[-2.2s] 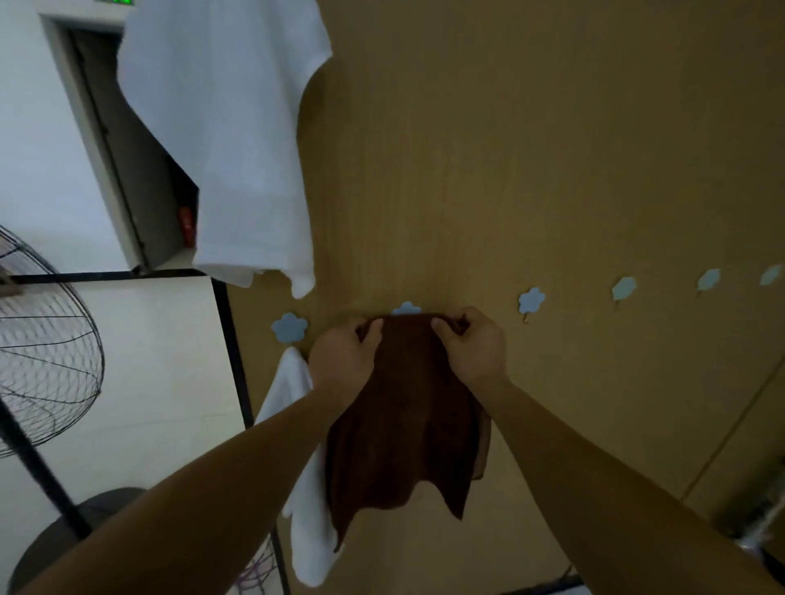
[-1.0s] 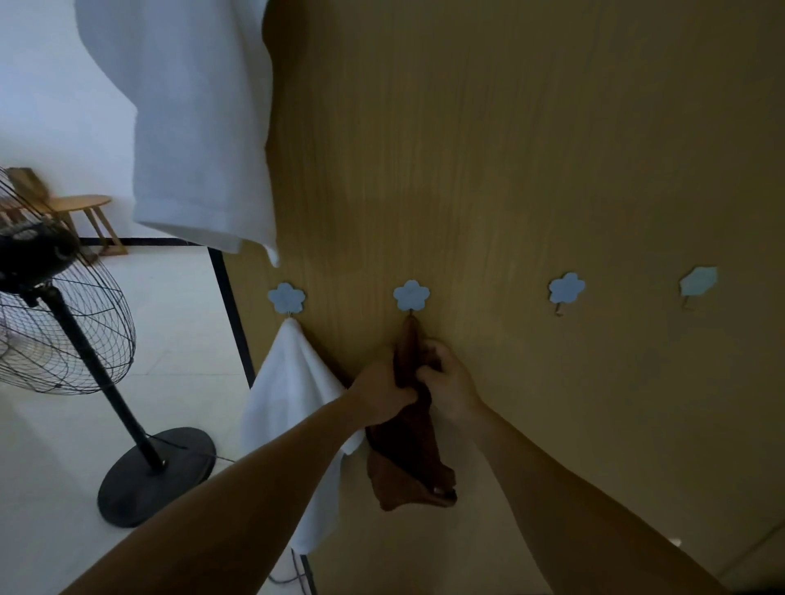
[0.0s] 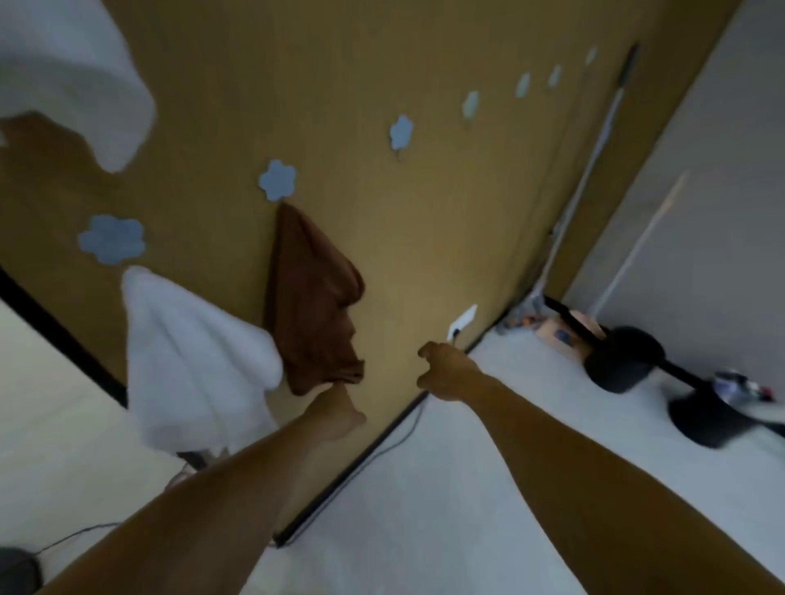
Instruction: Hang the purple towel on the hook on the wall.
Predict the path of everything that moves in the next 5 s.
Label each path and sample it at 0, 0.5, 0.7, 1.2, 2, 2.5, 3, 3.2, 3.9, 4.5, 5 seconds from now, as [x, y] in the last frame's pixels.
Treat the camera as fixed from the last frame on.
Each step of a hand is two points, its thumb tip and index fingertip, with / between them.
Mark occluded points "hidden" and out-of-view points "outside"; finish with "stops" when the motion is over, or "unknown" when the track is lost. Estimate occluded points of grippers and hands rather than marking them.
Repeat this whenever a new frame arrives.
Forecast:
left hand: [364, 417]/[344, 384] outside outside outside outside outside outside outside outside outside outside
right hand: [423, 378]/[421, 351] outside outside outside outside outside outside outside unknown

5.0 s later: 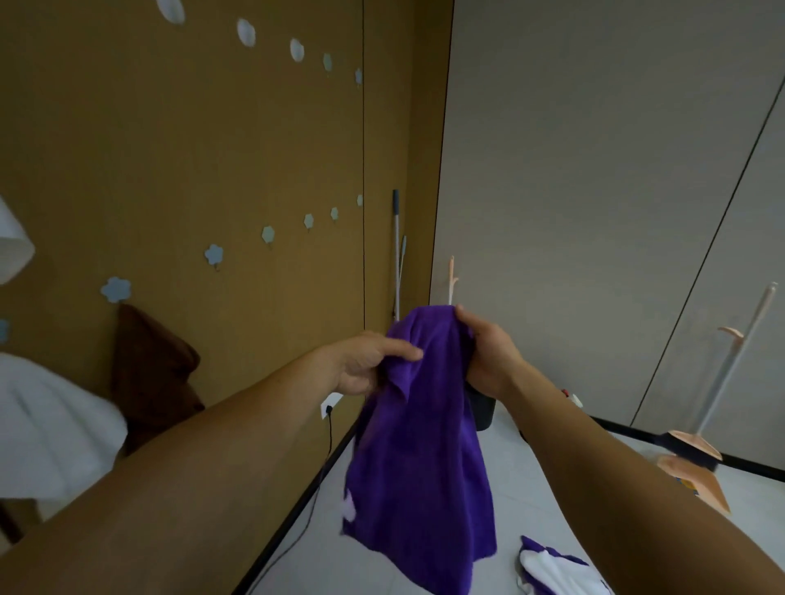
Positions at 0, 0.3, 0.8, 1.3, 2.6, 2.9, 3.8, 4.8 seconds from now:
purple towel: [423, 448] [425, 409] [436, 391] [424, 413] [393, 377] [336, 380] [172, 231] [70, 118]
left hand: [426, 359]/[427, 355] [396, 328]/[394, 340] [349, 308]/[354, 311] [328, 327]/[333, 325] [295, 308]/[291, 317] [232, 287]/[243, 278] [107, 111]/[110, 133] outside
right hand: [451, 309]/[429, 323] [476, 324]/[470, 334] [544, 314]/[540, 319] [524, 351]/[524, 354] [456, 296]/[463, 298] [360, 281]/[364, 289] [172, 127]/[179, 132] outside

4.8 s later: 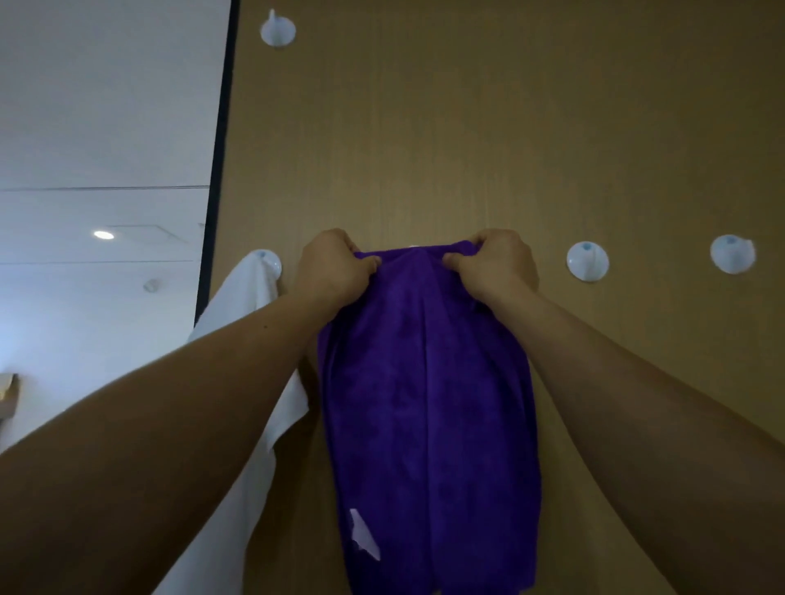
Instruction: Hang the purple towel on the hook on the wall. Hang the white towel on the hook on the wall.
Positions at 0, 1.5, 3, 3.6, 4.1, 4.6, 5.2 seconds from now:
purple towel: [429, 423] outside outside stops
left hand: [375, 256]/[358, 261] outside outside unknown
right hand: [447, 253]/[459, 260] outside outside unknown

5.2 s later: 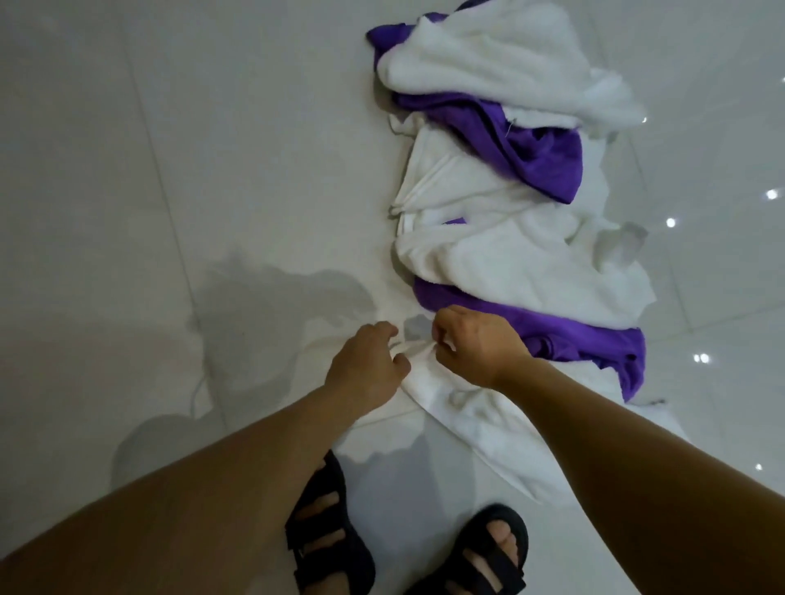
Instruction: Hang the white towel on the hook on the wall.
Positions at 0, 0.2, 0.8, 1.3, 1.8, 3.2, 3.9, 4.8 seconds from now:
left hand: [404, 353]/[393, 324] [443, 370]/[425, 295] unknown
right hand: [440, 338]/[440, 335] [482, 346]/[489, 339] unknown

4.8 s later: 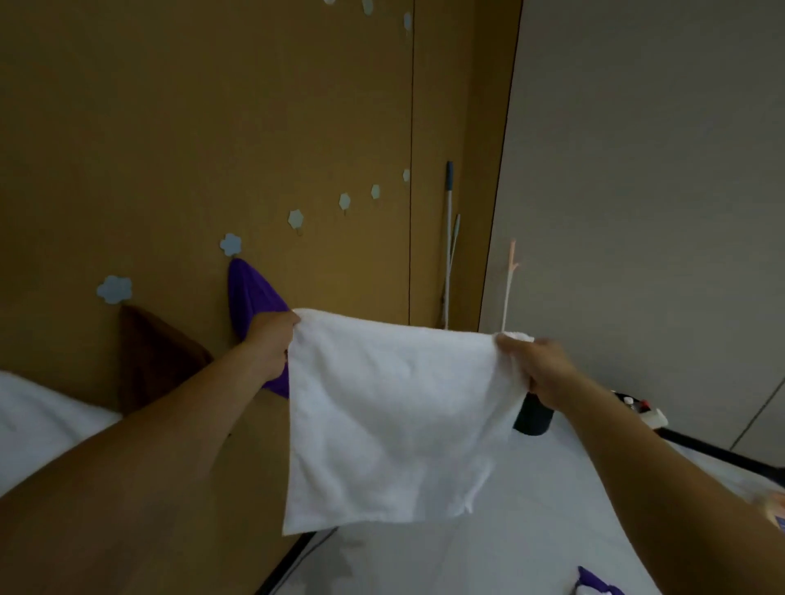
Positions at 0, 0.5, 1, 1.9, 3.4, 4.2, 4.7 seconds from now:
white towel: [392, 420] [380, 414] [386, 435] [367, 393] [36, 76] [60, 102] [46, 119]
right hand: [496, 336]/[504, 348] [477, 352]/[480, 361] [482, 352]/[485, 339] [422, 282]/[435, 275] outside outside outside

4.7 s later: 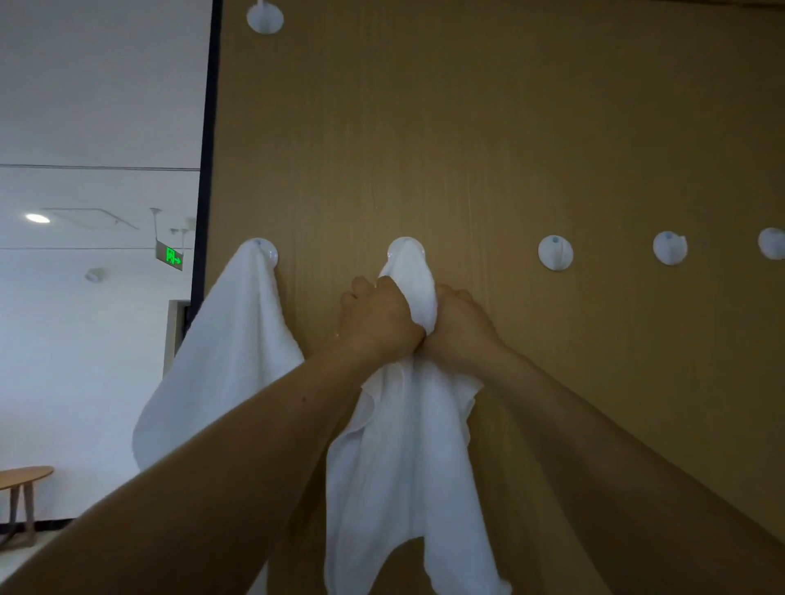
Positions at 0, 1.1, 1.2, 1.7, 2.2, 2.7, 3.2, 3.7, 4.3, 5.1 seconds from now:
white towel: [411, 436] [421, 400] [421, 400] hidden hidden hidden hidden hidden hidden hidden
left hand: [415, 321]/[387, 292] [406, 591]/[416, 590] outside unknown
right hand: [413, 327]/[416, 311] outside/[513, 591] outside unknown

